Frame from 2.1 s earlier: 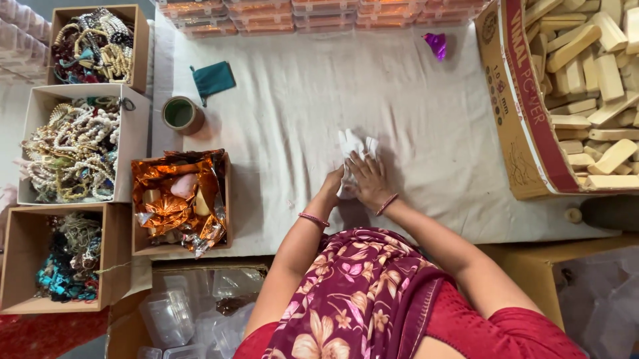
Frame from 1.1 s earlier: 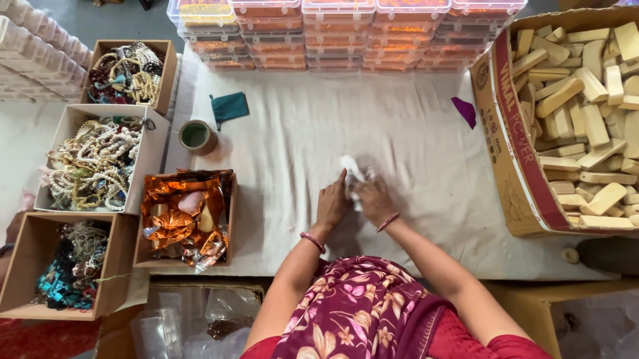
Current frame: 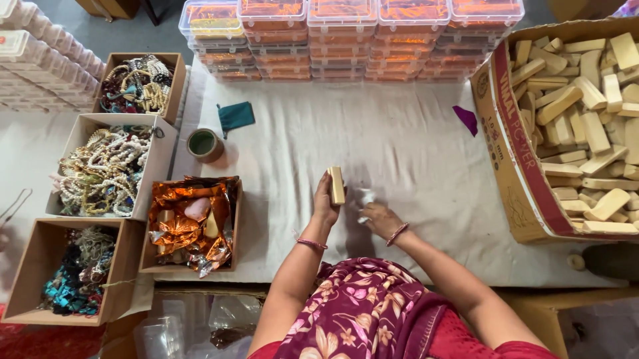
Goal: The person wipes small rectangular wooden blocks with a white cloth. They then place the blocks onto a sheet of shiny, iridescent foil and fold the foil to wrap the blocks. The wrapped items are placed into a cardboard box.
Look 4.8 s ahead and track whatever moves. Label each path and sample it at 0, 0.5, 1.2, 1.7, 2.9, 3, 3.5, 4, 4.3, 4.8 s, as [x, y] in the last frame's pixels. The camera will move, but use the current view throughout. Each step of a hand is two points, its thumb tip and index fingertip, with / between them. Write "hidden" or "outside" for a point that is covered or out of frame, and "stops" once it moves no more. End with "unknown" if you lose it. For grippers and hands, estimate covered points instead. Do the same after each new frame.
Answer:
white cloth: [366, 198] [358, 179] [355, 193] [371, 187] [347, 176] [357, 163] [359, 166] [369, 175] [355, 165] [361, 163]
small wooden block: [334, 185] [356, 203] hidden hidden [346, 159] [347, 167] [351, 202] [345, 173] [350, 181] [361, 196]
small wooden block: [340, 184] [360, 204] hidden hidden [351, 158] [351, 166] [355, 202] [345, 176] [352, 183] [365, 197]
left hand: [327, 175]/[331, 170] [353, 180]/[364, 182] [352, 189]/[364, 188] [370, 197]/[367, 184] [338, 165]/[342, 156] [348, 171]/[354, 164] [350, 189]/[361, 181] [350, 173]/[336, 171] [340, 173]/[353, 167] [360, 180]/[368, 171]
right hand: [367, 220]/[361, 210] [358, 177]/[358, 170] [347, 202]/[350, 183] [368, 169]/[359, 177] [346, 187]/[352, 167] [348, 178]/[354, 159] [347, 181]/[348, 166] [356, 179]/[362, 172] [343, 189]/[344, 166] [362, 161]/[358, 162]

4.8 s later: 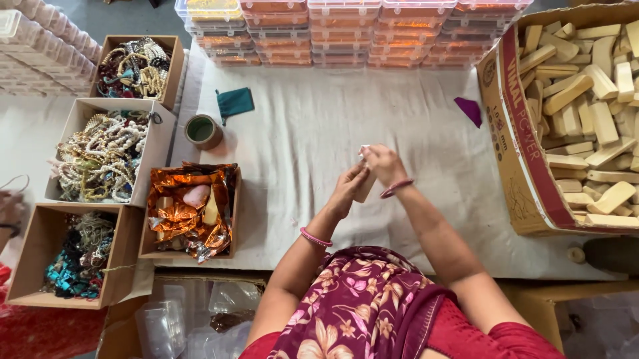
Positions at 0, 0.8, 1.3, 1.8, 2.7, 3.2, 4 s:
white cloth: [364, 152] [375, 157] [362, 158] [369, 139] [373, 159] [353, 155] [383, 166]
small wooden block: [363, 185] [349, 165] [351, 144] [357, 169] [359, 172] hidden hidden
small wooden block: [367, 186] [350, 168] [355, 143] [361, 169] [362, 175] hidden hidden
left hand: [364, 170]/[371, 161] [362, 167]/[344, 155] [337, 151]/[359, 149] [351, 162]/[367, 163] [360, 162]/[366, 156] [345, 162]/[361, 158] [369, 178]/[361, 158]
right hand: [366, 150]/[362, 151] [363, 161]/[365, 157] [343, 186]/[346, 162] [372, 153]/[368, 148] [371, 152]/[372, 154] [343, 176]/[342, 156] [390, 168]/[392, 155]

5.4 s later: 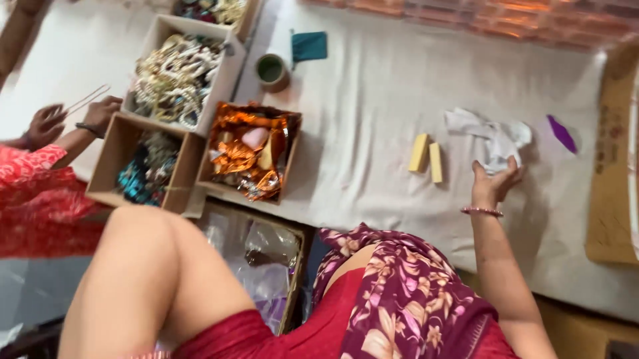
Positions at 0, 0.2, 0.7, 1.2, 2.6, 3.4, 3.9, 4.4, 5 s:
small wooden block: [418, 153] [418, 153] [418, 153] [418, 153] [418, 153] [409, 147] [408, 149] [444, 141] [409, 154]
small wooden block: [435, 163] [435, 163] [435, 163] [435, 163] [426, 159] [413, 148] [412, 150] [448, 143] [413, 152]
iridescent silver and orange foil sheet: hidden hidden hidden [276, 165] [382, 124] [379, 133] [376, 137] [405, 142] [408, 148]
left hand: outside [244, 201]/[248, 180] [261, 159]/[260, 153] [271, 163]/[272, 155] [389, 158]/[392, 138] [388, 170]/[392, 157] [390, 167]/[380, 143] [414, 183]/[409, 148] [382, 181]/[374, 178]
right hand: [472, 163]/[509, 157] [447, 168]/[472, 156] [349, 160]/[342, 152] [284, 164]/[276, 158] [424, 171]/[442, 149] [404, 157]/[419, 147] [407, 162]/[424, 144] [437, 157]/[461, 141] [412, 166]/[429, 147]

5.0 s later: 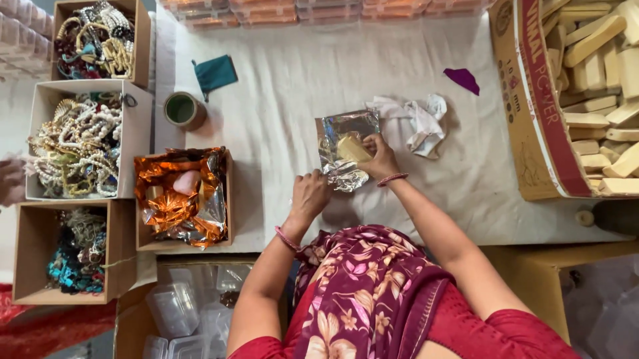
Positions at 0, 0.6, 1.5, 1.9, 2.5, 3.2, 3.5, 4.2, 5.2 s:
small wooden block: [350, 153] [358, 190] [364, 192] [368, 181] [351, 178] [362, 177] [362, 174] [363, 164] hidden
small wooden block: [356, 148] [357, 182] [361, 181] [363, 173] [350, 171] [362, 169] [363, 167] [364, 161] hidden
iridescent silver and orange foil sheet: [347, 148] [351, 150] [348, 147] [348, 148] [355, 144] stops
left hand: [332, 186]/[324, 185] [342, 205]/[336, 145] [345, 201]/[341, 154] [346, 202]/[341, 153] [346, 188]/[340, 159] [350, 181]/[352, 168] [351, 178]/[353, 166] [350, 167]/[352, 162] [354, 168]/[352, 165]
right hand: [357, 162]/[367, 140] [364, 195]/[361, 179] [369, 195]/[364, 179] [374, 188]/[371, 171] [356, 187]/[352, 167] [369, 187]/[373, 182] [370, 179]/[373, 176] [371, 168]/[376, 164] [371, 166]/[377, 165]

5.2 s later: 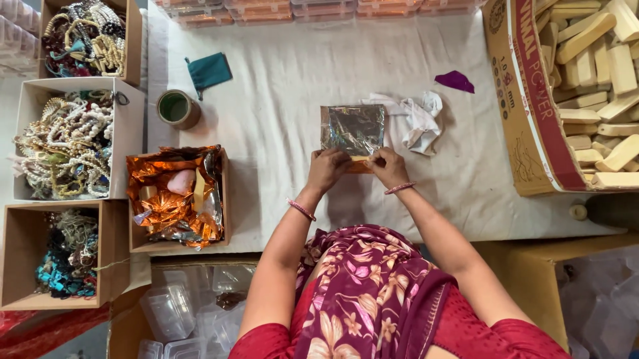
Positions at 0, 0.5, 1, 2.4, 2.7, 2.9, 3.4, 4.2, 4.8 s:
white cloth: [413, 121] [413, 121] [413, 121] [413, 121] [413, 121] [413, 121] [426, 92] [424, 105] [424, 105]
left hand: [350, 164]/[348, 160] [351, 164]/[348, 160] [351, 154]/[349, 152] [356, 157]/[347, 146] [360, 164]/[348, 128] [361, 163]/[347, 127] [351, 152]/[346, 138] [350, 143]/[345, 124] [348, 128]/[345, 120]
right hand: [367, 161]/[374, 160] [371, 161]/[377, 160] [362, 167]/[358, 156] [361, 153]/[354, 145] [361, 154]/[352, 140] [362, 150]/[354, 139] [376, 121]/[377, 108] [363, 137]/[357, 128] [354, 113]/[358, 111]

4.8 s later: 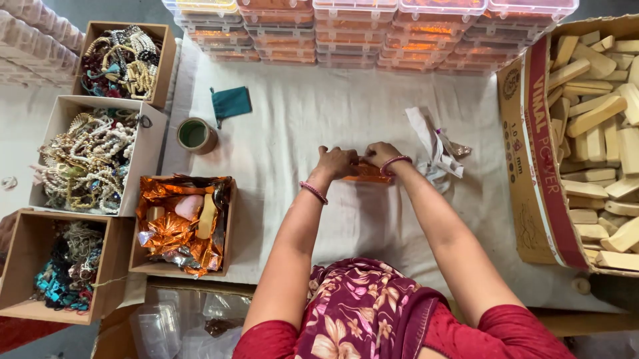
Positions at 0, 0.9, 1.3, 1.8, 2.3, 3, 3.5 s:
iridescent silver and orange foil sheet: [363, 172] [362, 181] [357, 192] [355, 197] [359, 197] [358, 194] [356, 193]
left hand: [357, 173]/[354, 164] [355, 189]/[351, 180] [353, 199]/[350, 191] [352, 204]/[355, 193] [354, 201]/[353, 195] [350, 192]/[351, 190] [350, 194]/[352, 190]
right hand: [364, 158]/[367, 157] [367, 191]/[361, 178] [367, 198]/[359, 190] [365, 201]/[360, 194] [366, 201]/[363, 192] [371, 193]/[360, 188] [371, 195]/[359, 187]

